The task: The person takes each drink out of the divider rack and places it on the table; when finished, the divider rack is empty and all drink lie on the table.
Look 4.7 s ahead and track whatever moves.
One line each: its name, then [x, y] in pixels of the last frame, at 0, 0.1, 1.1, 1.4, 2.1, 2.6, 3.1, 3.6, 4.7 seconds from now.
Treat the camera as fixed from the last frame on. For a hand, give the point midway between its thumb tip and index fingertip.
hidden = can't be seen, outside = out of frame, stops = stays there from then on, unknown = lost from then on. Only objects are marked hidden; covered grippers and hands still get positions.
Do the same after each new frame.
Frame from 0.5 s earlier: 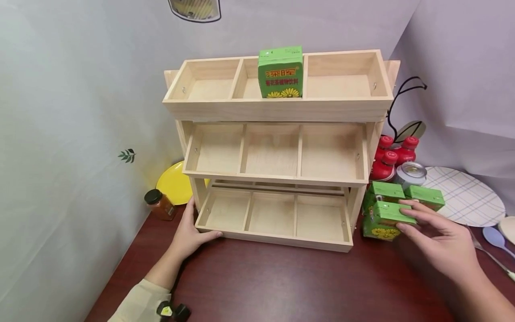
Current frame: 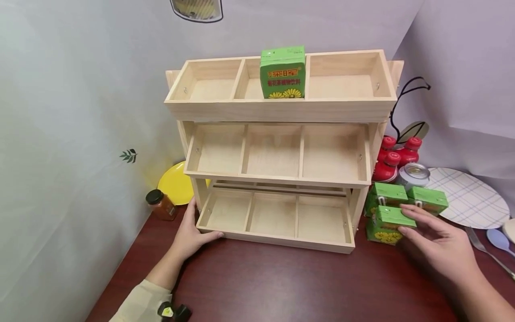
right hand: [406, 223] [406, 223] [404, 224] [405, 225] [408, 212] [432, 164] [425, 118] [381, 89] unknown

